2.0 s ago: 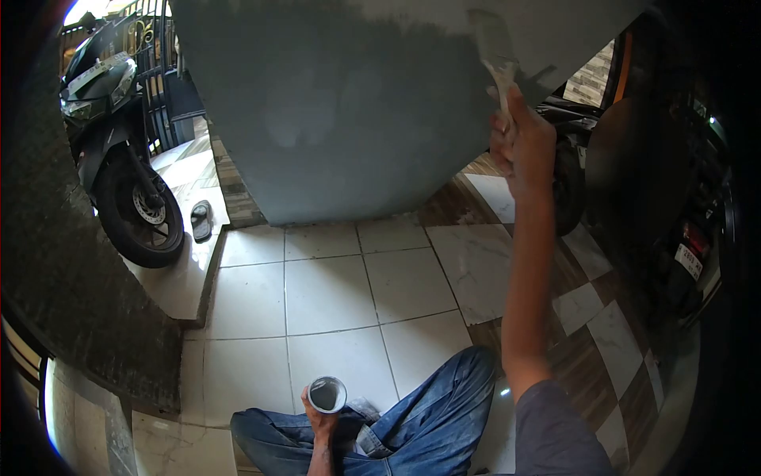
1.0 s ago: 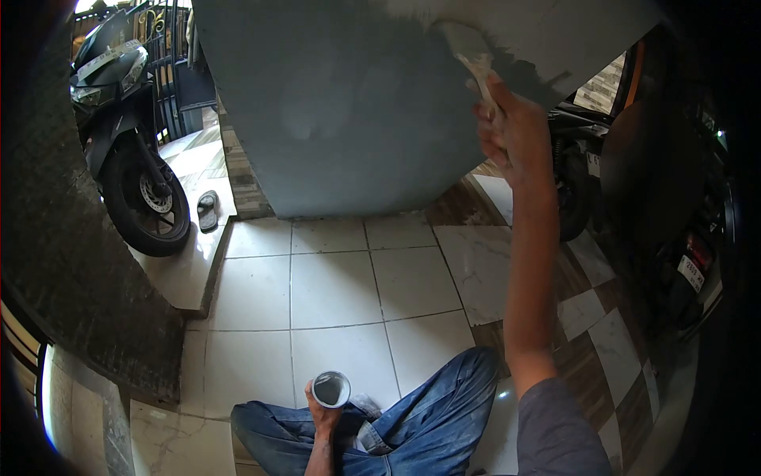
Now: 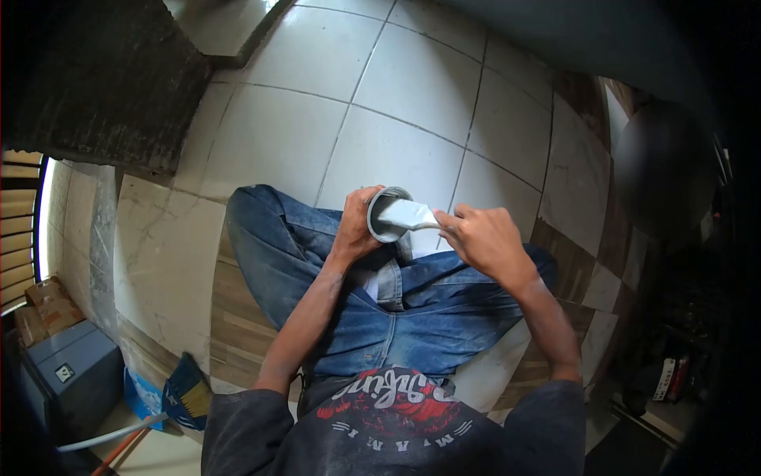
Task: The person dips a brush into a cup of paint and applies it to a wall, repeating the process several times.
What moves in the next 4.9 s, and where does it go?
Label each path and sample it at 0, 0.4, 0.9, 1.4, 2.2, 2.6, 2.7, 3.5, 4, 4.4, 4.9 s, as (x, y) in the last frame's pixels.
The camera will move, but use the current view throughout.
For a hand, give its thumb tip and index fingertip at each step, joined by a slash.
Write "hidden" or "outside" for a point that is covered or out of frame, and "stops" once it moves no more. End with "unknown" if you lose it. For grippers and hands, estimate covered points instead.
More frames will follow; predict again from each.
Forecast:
paintbrush with pale handle: (419, 217) (405, 225) (412, 229) (427, 229) (414, 227) (430, 233) (439, 231) hidden hidden hidden hidden
small cup of grey paint: (390, 214) (393, 220) (391, 217) (389, 213) (378, 210) (375, 206) (368, 204) stops
left hand: (401, 230)/(391, 192) (403, 236)/(390, 194) (399, 234)/(386, 192) (397, 226)/(383, 189) (392, 221)/(368, 186) (387, 213)/(362, 184) (382, 210)/(356, 181) stops
right hand: (445, 234)/(439, 216) (426, 237)/(421, 221) (427, 243)/(428, 226) (453, 246)/(451, 231) (450, 238)/(448, 256) (464, 244)/(469, 262) (469, 242)/(471, 260) unknown

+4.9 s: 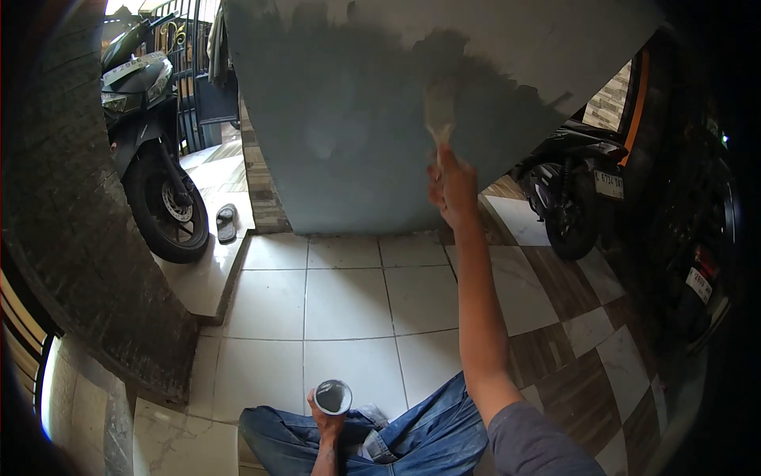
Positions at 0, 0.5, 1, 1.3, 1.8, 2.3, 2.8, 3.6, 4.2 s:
paintbrush with pale handle: (441, 123) (416, 107) (415, 90) (393, 174) (453, 60) (381, 121) (373, 77) (400, 102) (380, 93)
right hand: (444, 141)/(434, 160) (427, 116)/(416, 138) (419, 115)/(406, 134) (401, 178)/(394, 196) (448, 90)/(432, 119) (391, 150)/(394, 149) (398, 102)/(396, 118) (403, 122)/(393, 148) (383, 118)/(375, 136)

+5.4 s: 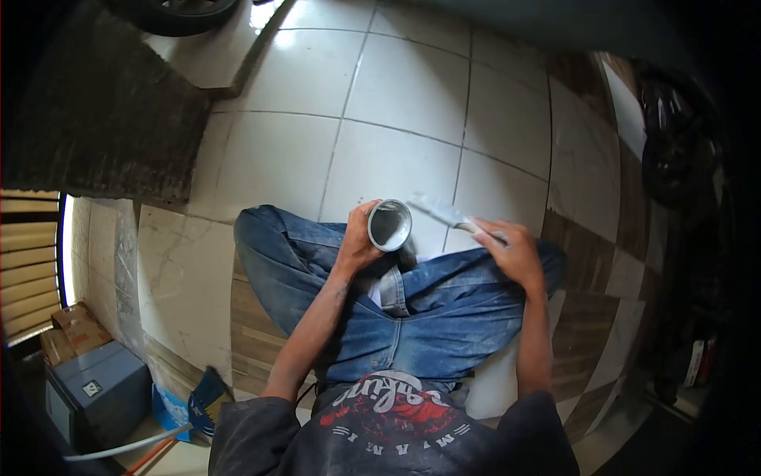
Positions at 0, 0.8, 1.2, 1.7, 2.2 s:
paintbrush with pale handle: (452, 217) (419, 250) (426, 253) (427, 241) (431, 197)
small cup of grey paint: (389, 225) (399, 237) (397, 232) (387, 227) (367, 213)
left hand: (399, 237)/(390, 206) (402, 245)/(398, 215) (398, 236)/(391, 211) (390, 230)/(379, 207) (381, 222)/(362, 198)
right hand: (482, 230)/(481, 215) (433, 250)/(444, 265) (445, 252)/(439, 271) (448, 238)/(456, 258) (460, 210)/(460, 227)

